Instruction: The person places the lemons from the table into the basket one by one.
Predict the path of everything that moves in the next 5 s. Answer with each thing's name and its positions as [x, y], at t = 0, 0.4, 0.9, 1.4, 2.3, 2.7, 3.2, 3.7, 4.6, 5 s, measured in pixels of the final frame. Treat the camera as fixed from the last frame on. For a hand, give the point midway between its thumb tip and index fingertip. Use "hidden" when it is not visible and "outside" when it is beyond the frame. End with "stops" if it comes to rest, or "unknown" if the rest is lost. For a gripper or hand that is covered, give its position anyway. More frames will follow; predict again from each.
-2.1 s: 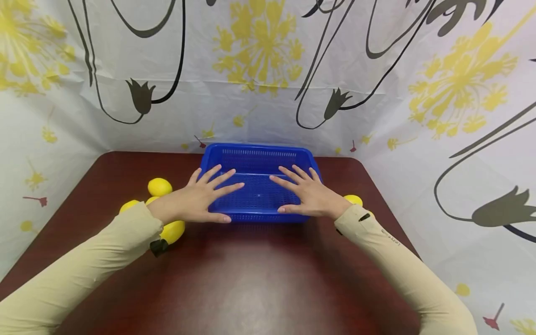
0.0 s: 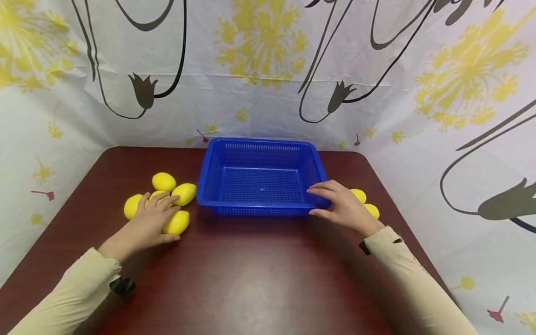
yellow lemon: [176, 222] [177, 222] [179, 218] [180, 200] [197, 174] [208, 164] [228, 151] [258, 134] [287, 138] [294, 146]
left hand: [184, 223] [184, 224] [187, 218] [187, 200] [203, 173] [216, 163] [238, 153] [266, 138] [294, 141] [299, 151]

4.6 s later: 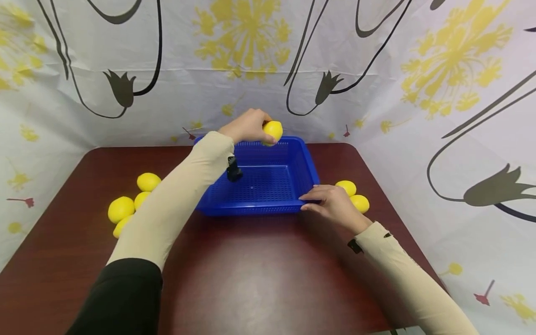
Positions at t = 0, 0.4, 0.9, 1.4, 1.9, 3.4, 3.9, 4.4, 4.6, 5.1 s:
yellow lemon: [272, 132] [280, 141] [284, 154] [285, 162] [285, 167] stops
left hand: [280, 136] [286, 146] [290, 157] [291, 166] [291, 170] [272, 148] [239, 134] [211, 131] [201, 134] [182, 149]

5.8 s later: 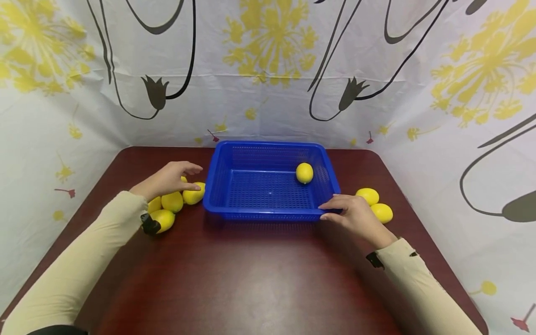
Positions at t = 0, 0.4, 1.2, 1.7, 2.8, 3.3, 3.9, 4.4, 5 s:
yellow lemon: [194, 194] [194, 193] [196, 195] [196, 195] [193, 175] [196, 156] [205, 148] [220, 143] [237, 141]
left hand: [206, 178] [206, 189] [205, 194] [204, 195] [200, 176] [204, 157] [215, 151] [229, 145] [247, 143]

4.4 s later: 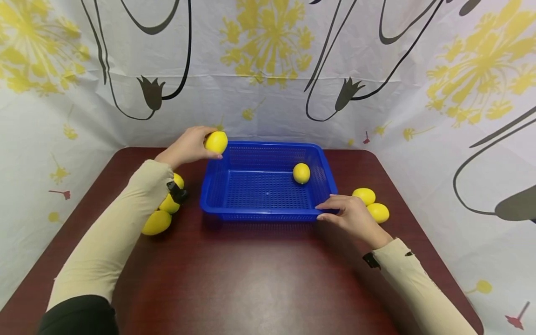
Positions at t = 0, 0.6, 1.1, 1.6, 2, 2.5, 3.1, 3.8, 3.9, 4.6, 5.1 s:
yellow lemon: [216, 143] [233, 141] [248, 138] [260, 139] [270, 143] [278, 146] [284, 156] [287, 166] stops
left hand: [226, 145] [243, 144] [258, 142] [269, 143] [279, 146] [287, 150] [292, 160] [294, 170] stops

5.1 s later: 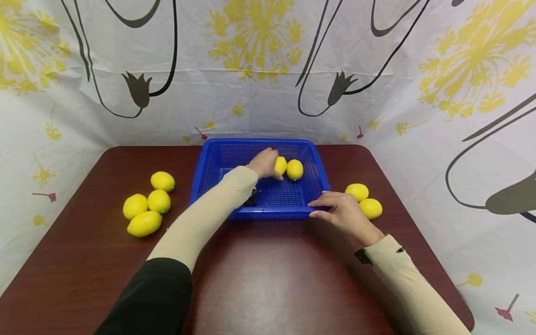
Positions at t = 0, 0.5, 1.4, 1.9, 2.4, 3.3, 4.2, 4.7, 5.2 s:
left hand: [285, 169] [284, 168] [285, 166] [282, 150] [271, 130] [238, 125] [198, 137] [184, 149] [176, 162]

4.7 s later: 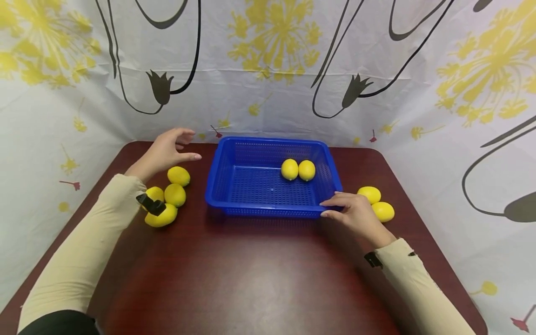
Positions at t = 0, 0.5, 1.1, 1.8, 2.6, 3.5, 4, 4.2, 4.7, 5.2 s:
yellow lemon: [178, 176] [178, 176] [179, 176] [182, 175] [183, 175] [184, 175] [184, 174] [184, 173] [186, 163] [193, 152]
left hand: [203, 145] [194, 158] [190, 171] [190, 172] [192, 174] [193, 174] [192, 173] [192, 172] [194, 162] [202, 152]

